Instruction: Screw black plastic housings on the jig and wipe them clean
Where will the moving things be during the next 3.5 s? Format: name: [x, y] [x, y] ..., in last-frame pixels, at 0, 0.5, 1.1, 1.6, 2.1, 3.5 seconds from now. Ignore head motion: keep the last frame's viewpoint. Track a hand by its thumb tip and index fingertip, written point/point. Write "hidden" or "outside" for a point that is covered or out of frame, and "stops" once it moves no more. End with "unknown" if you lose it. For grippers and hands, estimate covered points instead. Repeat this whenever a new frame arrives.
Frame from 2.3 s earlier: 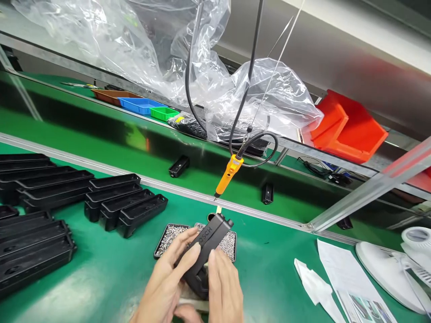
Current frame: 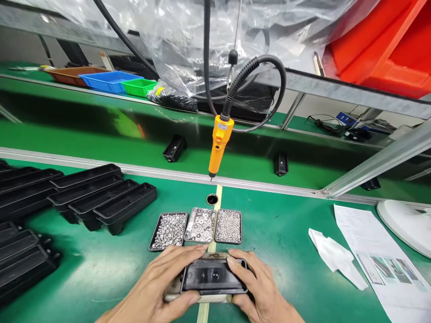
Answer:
left hand: [194, 291]/[202, 252] [196, 289]/[205, 253] [194, 286]/[207, 253] [202, 219]/[202, 223] [203, 234]/[196, 246] [198, 224]/[200, 229]
right hand: [237, 301]/[232, 262] [239, 299]/[232, 262] [238, 300]/[230, 262] [258, 262]/[247, 238] [249, 254]/[243, 237] [244, 251]/[236, 247]

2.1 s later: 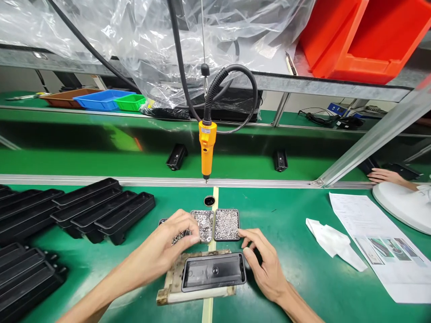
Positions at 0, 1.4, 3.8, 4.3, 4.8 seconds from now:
left hand: [199, 232]/[194, 244] [196, 224]/[199, 230] unknown
right hand: [246, 248]/[239, 232] [242, 246]/[234, 243] unknown

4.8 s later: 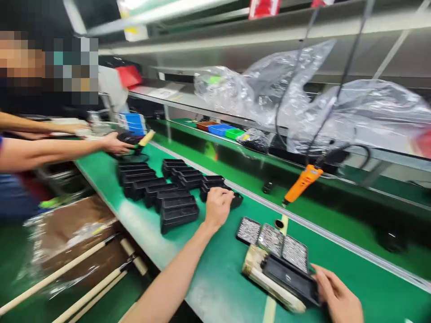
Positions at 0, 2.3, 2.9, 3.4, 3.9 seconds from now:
left hand: [235, 196]/[233, 196] [255, 234]/[253, 235] [255, 227]/[255, 231] [258, 235]/[258, 237] [255, 233]/[254, 235]

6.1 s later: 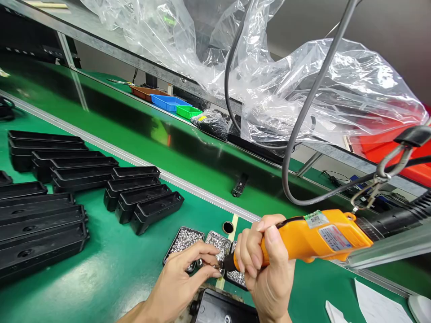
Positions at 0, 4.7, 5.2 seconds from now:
orange electric screwdriver: [300, 240] [258, 200] [258, 201]
right hand: [270, 221]/[265, 235] [242, 192]/[244, 199] [241, 193]/[243, 199]

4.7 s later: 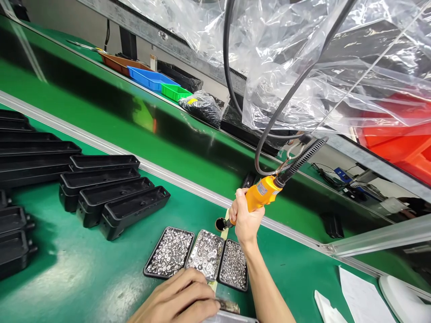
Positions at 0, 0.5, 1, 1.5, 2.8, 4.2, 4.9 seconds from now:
black plastic housing: [232, 318] [232, 318] outside outside outside [217, 296] [201, 277]
orange electric screwdriver: [256, 197] [255, 198] [294, 213] outside outside [260, 170] [260, 170]
white wiping cloth: [329, 309] [329, 309] [329, 309] [329, 309] hidden outside [214, 276]
right hand: [240, 189]/[241, 196] [238, 190]/[239, 197] [271, 198]/[271, 205] [285, 295]/[276, 307] outside [351, 314]/[346, 320] [219, 294]/[206, 281]

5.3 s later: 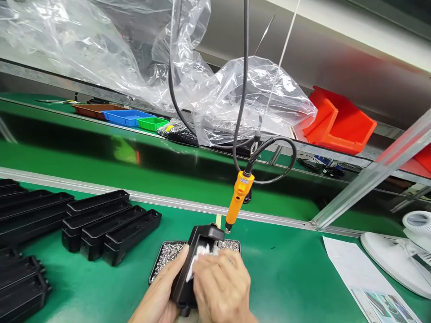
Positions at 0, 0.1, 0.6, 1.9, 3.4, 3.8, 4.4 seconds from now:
black plastic housing: [194, 265] [197, 265] [197, 263] [179, 251] [156, 161] stops
black plastic housing: [133, 235] [133, 235] [133, 235] [133, 235] [133, 235] [133, 235] [161, 236]
white wiping cloth: [200, 258] [195, 269] [186, 278] [302, 270] stops
left hand: [194, 250]/[200, 245] [194, 250]/[201, 246] [192, 249]/[199, 247] [180, 232]/[193, 242] [165, 178]/[161, 167] [139, 232]/[139, 225] [161, 246]/[165, 236]
right hand: [202, 268]/[192, 270] [203, 267]/[192, 270] [204, 263]/[198, 267] [268, 260]/[265, 253] unknown

